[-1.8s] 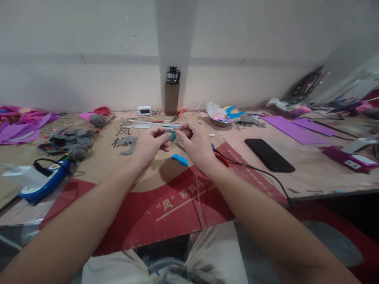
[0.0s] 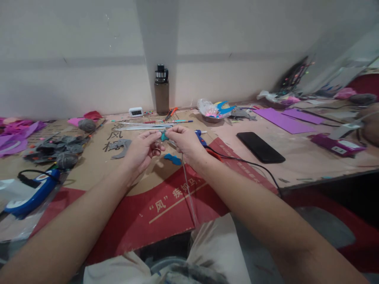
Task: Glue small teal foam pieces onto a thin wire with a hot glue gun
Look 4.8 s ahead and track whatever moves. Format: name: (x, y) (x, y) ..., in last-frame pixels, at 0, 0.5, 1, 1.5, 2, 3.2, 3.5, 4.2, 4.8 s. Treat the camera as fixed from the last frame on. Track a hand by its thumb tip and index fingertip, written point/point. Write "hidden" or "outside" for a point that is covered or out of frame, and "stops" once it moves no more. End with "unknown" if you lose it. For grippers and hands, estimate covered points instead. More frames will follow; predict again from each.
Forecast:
teal foam piece on a thin wire: (163, 137) (163, 140) (159, 139) (159, 140) (148, 137) (160, 135) (162, 135) (162, 133) (159, 133)
left hand: (163, 134)/(161, 135) (165, 135)/(162, 138) (160, 134)/(157, 139) (160, 135)/(158, 138) (149, 133)/(146, 136) (160, 135)/(159, 135) (162, 136)/(158, 135) (161, 136)/(157, 137) (159, 134)/(154, 134)
right hand: (166, 132)/(169, 134) (165, 136)/(167, 136) (161, 136)/(165, 136) (161, 138)/(163, 136) (168, 130)/(170, 131) (162, 135)/(166, 135) (165, 132)/(167, 133) stops

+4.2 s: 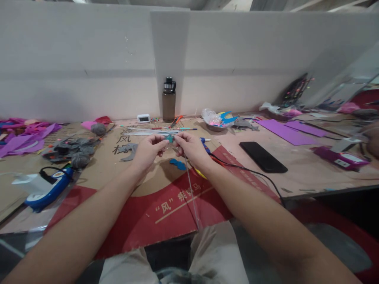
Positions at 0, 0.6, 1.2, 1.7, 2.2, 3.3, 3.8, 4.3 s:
teal foam piece on a thin wire: (171, 139) (167, 138) (167, 138) (167, 139) (167, 140) (168, 138) (161, 136) (158, 137)
blue hot glue gun: (204, 144) (204, 144) (204, 144) (204, 144) (204, 144) (204, 144) (204, 144) (190, 131)
left hand: (170, 141)/(166, 142) (168, 139)/(163, 139) (167, 138)/(163, 137) (168, 140)/(163, 139) (168, 138)/(164, 138) (167, 139)/(162, 138) (162, 137)/(157, 135) (159, 136)/(155, 135)

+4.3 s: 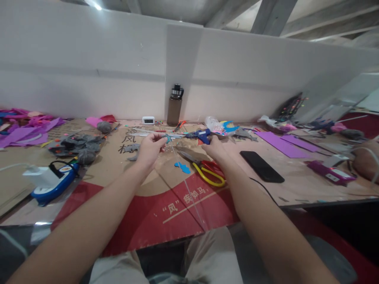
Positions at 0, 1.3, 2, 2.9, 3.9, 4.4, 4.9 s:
teal foam piece on a thin wire: (168, 139) (166, 138) (166, 139) (165, 138) (174, 143) (177, 144) (180, 145)
blue hot glue gun: (202, 136) (190, 133) (189, 134) hidden (212, 148) stops
left hand: (169, 138)/(165, 137) (166, 137)/(163, 136) (167, 137)/(164, 135) (167, 136)/(162, 137) (173, 141)/(172, 141) (179, 143)/(175, 141) (183, 145)/(181, 144)
right hand: (201, 145)/(203, 140) (189, 144)/(186, 136) (188, 145)/(184, 134) unknown

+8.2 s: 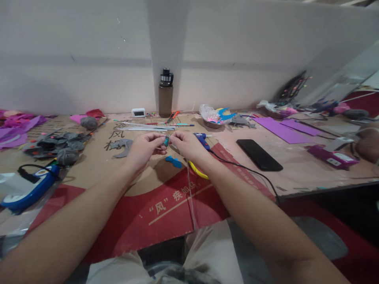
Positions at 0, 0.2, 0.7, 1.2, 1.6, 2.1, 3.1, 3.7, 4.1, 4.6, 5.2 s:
teal foam piece on a thin wire: (166, 142) (167, 142) (166, 139) (168, 139) (166, 142) (166, 139) (161, 137) (150, 131) stops
blue hot glue gun: (201, 140) (201, 140) (201, 140) (201, 140) (201, 140) (201, 140) (201, 140) (193, 137) (195, 122) (174, 122) (169, 128)
left hand: (169, 138)/(167, 139) (170, 139)/(169, 140) (163, 139)/(162, 138) (167, 139)/(167, 137) (168, 137)/(165, 139) (167, 135)/(164, 138) (162, 133)/(158, 136) (149, 128)/(148, 130) stops
right hand: (170, 137)/(171, 144) (168, 137)/(172, 145) (171, 136)/(173, 140) (172, 136)/(172, 138) (169, 139)/(171, 140) (170, 136)/(171, 133) (163, 138)/(170, 139) (195, 147)/(195, 143) (194, 135)/(191, 133) (173, 138)/(173, 133) (170, 141)/(166, 131)

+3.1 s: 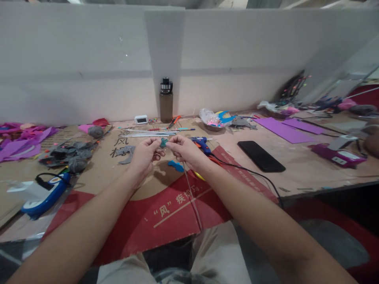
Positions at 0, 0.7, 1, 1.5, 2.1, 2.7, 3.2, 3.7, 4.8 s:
teal foam piece on a thin wire: (163, 143) (153, 137) stops
blue hot glue gun: (201, 143) (194, 142) (195, 127) (174, 130) (169, 135) (171, 135) (171, 134) (170, 136) (172, 133)
left hand: (164, 140)/(161, 142) (152, 135)/(151, 137) (149, 135)/(149, 137) stops
right hand: (165, 144)/(172, 145) (197, 150)/(197, 147) (195, 139)/(192, 137) (174, 143)/(175, 139) (172, 146)/(168, 137) (174, 146)/(171, 138) stops

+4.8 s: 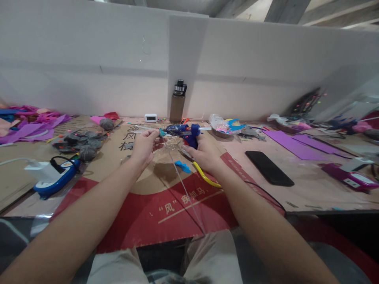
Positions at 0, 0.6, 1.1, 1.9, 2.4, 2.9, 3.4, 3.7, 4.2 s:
teal foam piece on a thin wire: (162, 133) (165, 133) (172, 135) (176, 138) (175, 139) (175, 141) (180, 141) (177, 142) (175, 142)
blue hot glue gun: (186, 132) (204, 142) (212, 145) stops
left hand: (161, 131)/(160, 132) (164, 132)/(163, 133) (169, 135)/(170, 136) (178, 137)/(176, 136) (176, 138)/(174, 139) (176, 139)/(175, 140) (180, 140)/(180, 142) (179, 141)/(177, 142) (177, 141)/(174, 144)
right hand: (183, 145)/(183, 136) (208, 143)/(216, 140) (172, 140)/(175, 138) (180, 136)/(181, 143) (179, 139)/(181, 144) (178, 139)/(179, 137) (183, 139)/(184, 142) (179, 140)/(180, 144) (178, 141)/(179, 142)

